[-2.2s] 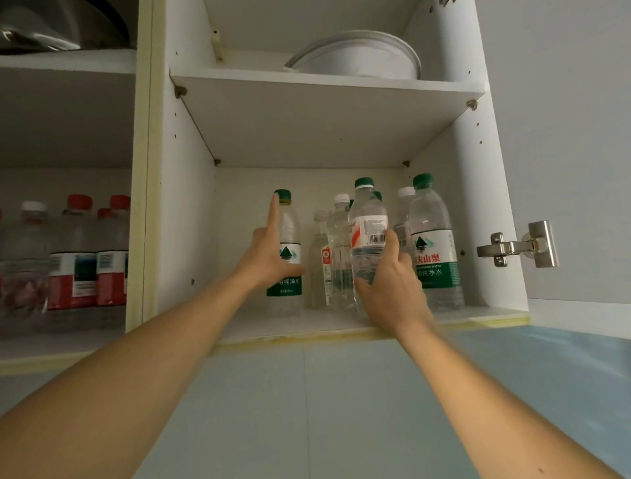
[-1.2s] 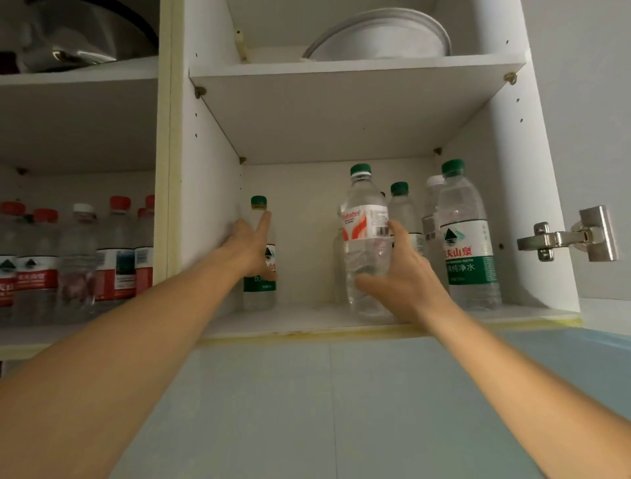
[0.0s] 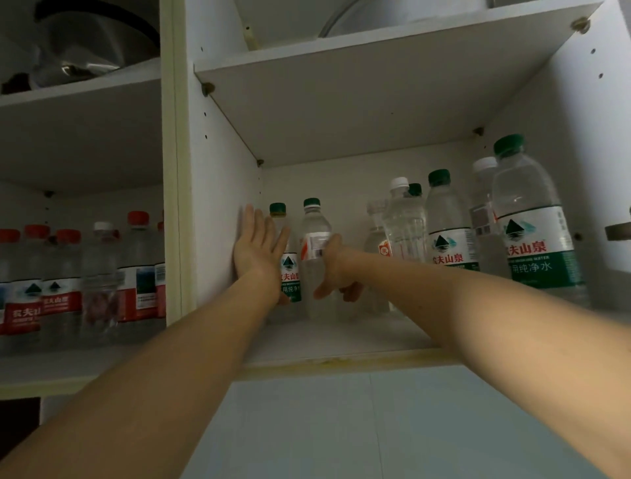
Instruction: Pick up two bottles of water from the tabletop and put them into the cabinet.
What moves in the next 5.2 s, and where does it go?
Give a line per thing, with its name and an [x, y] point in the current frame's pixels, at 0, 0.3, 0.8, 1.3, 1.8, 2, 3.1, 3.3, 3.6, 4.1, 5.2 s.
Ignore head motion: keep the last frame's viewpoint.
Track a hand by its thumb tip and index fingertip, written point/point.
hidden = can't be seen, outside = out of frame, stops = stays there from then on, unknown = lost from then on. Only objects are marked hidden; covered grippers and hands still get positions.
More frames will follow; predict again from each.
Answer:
green-capped bottle with red and white label: [317, 259] [311, 260] [312, 261] [311, 243] stops
small clear bottle: [378, 245] [378, 245] [378, 245] [378, 245] [378, 245] [378, 245] [344, 263] stops
unlabelled white-capped bottle: [404, 232] [404, 232] [404, 232] [404, 232] [401, 246] [408, 247] [381, 255] [375, 255] stops
left hand: [291, 294]/[284, 219] [289, 291]/[281, 225] [292, 291]/[285, 225] [308, 254]/[295, 237] [383, 244]/[355, 214] [383, 262]/[361, 225] [358, 276]/[328, 233] [349, 289]/[335, 217] [354, 289]/[336, 212] [356, 285]/[344, 216] [350, 284]/[342, 219]
right hand: [314, 292]/[333, 237] [306, 295]/[325, 245] [305, 292]/[325, 249] [378, 243]/[376, 231] [393, 262]/[418, 218] [399, 257]/[415, 204] [383, 279]/[390, 230] [379, 278]/[382, 233] [373, 277]/[387, 235] [380, 274]/[389, 230] [388, 291]/[373, 214]

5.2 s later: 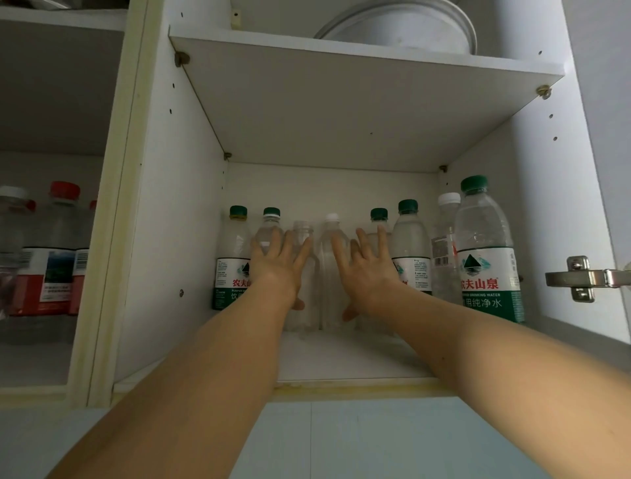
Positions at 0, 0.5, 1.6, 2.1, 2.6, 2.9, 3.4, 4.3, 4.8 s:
small clear bottle: [305, 277] hidden [307, 262] stops
unlabelled white-capped bottle: [332, 272] [343, 262] stops
green-label water bottle: [380, 252] [380, 252] [380, 252] [380, 252] [380, 252] [380, 252] [388, 273] [376, 272] [376, 272]
green-label water bottle: [411, 259] [411, 259] [411, 259] [411, 259] [411, 259] [411, 259] [424, 273] [413, 274] [411, 274]
white-capped bottle with red label: [445, 252] [445, 252] [445, 252] [458, 269] [455, 264] [454, 265] [472, 265] stops
green-label water bottle: [486, 257] [486, 257] [431, 264] [285, 264] [266, 258] stops
left hand: [305, 299]/[306, 230] [327, 269]/[318, 228] [467, 251]/[418, 219] [325, 256]/[275, 223] [373, 248]/[353, 170] [416, 297]/[403, 213] [432, 301]/[433, 236] [407, 317]/[417, 247] [398, 307]/[407, 248]
right hand: [343, 309]/[339, 229] [375, 269]/[372, 234] [468, 302]/[476, 268] [460, 319]/[483, 272] [442, 286]/[483, 229] [442, 283]/[472, 246] [465, 285]/[498, 244] [468, 284]/[497, 244] [466, 289]/[489, 251]

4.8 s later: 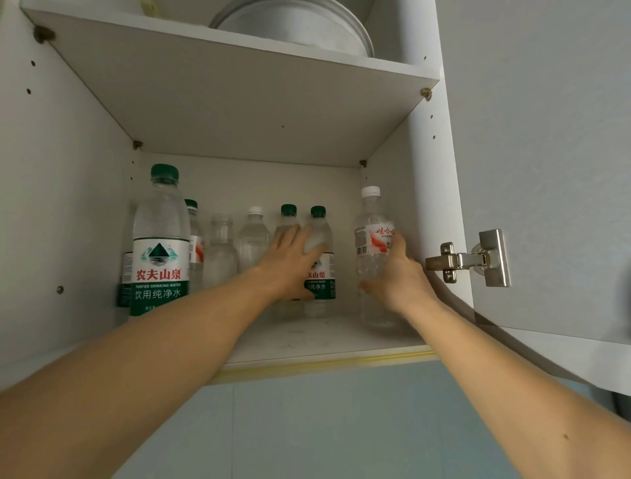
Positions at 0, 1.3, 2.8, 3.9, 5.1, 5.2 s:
green-label water bottle: [288, 262] [282, 265] [93, 364] hidden hidden hidden
green-label water bottle: [319, 263] [283, 268] stops
white-capped bottle with red label: [376, 255] [344, 253] stops
left hand: [314, 295]/[323, 238] [289, 291]/[292, 223] outside unknown
right hand: [366, 275]/[389, 239] [348, 299]/[343, 225] outside unknown

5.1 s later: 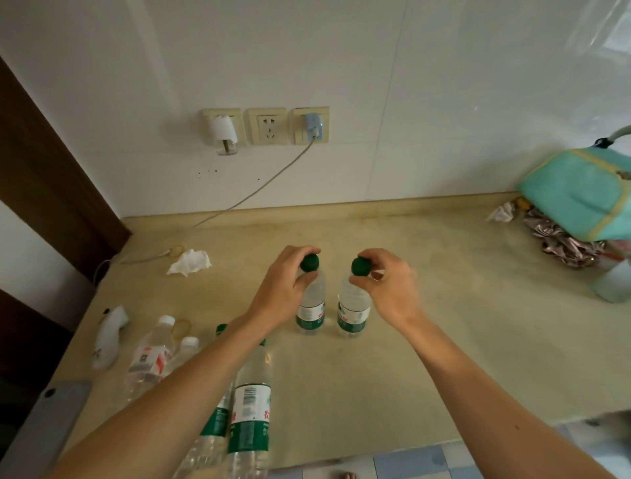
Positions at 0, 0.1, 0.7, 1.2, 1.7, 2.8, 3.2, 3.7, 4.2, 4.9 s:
green-label water bottle: [311, 298] [311, 298] [309, 292] [313, 288] [405, 190] hidden outside outside hidden hidden
green-label water bottle: [354, 300] [353, 300] [357, 296] [365, 294] [492, 208] hidden outside outside hidden hidden
left hand: [313, 271]/[318, 249] [316, 272]/[319, 249] [330, 313]/[301, 275] [329, 310]/[306, 281] [414, 234]/[396, 184] unknown
right hand: [350, 278]/[356, 259] [352, 278]/[359, 258] [338, 322]/[358, 288] [342, 315]/[363, 294] [442, 233]/[470, 211] unknown

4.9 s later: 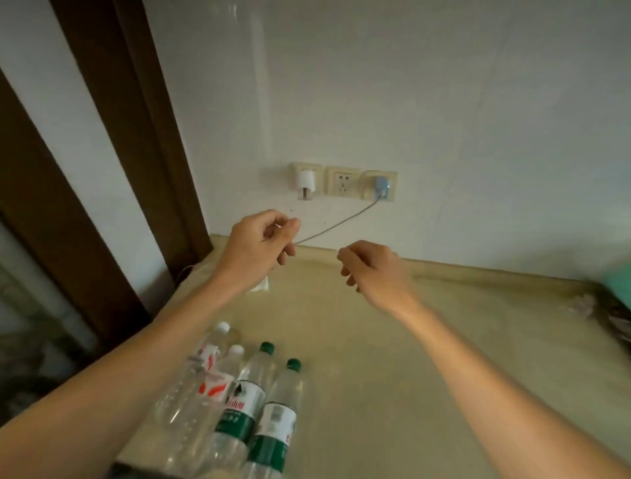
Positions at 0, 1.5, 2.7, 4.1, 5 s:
green-label water bottle: [244, 403] [271, 422] [293, 333] [419, 165] outside
green-label water bottle: [276, 423] [324, 446] [326, 343] [543, 182] outside
left hand: [295, 222]/[296, 234] [292, 366]/[290, 363] [307, 326]/[301, 297] [438, 204]/[422, 163] outside
right hand: [345, 251]/[341, 268] [320, 382]/[329, 392] [319, 347]/[345, 323] [474, 223]/[511, 204] outside

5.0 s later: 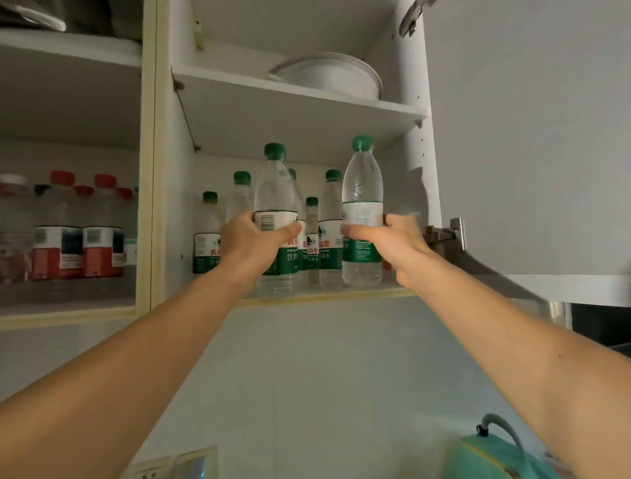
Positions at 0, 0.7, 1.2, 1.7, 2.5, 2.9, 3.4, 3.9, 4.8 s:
green-label water bottle: [276, 222] [309, 231] [313, 233] [311, 229] hidden hidden hidden hidden hidden
green-label water bottle: [362, 214] [364, 230] [363, 231] [361, 220] hidden hidden hidden hidden hidden
left hand: [301, 224]/[280, 220] [329, 233]/[315, 231] [330, 236]/[312, 230] [280, 227]/[275, 228] outside outside outside outside outside
right hand: [339, 229]/[355, 222] [350, 242]/[364, 238] [351, 250]/[365, 243] [327, 259]/[329, 243] outside outside outside outside outside

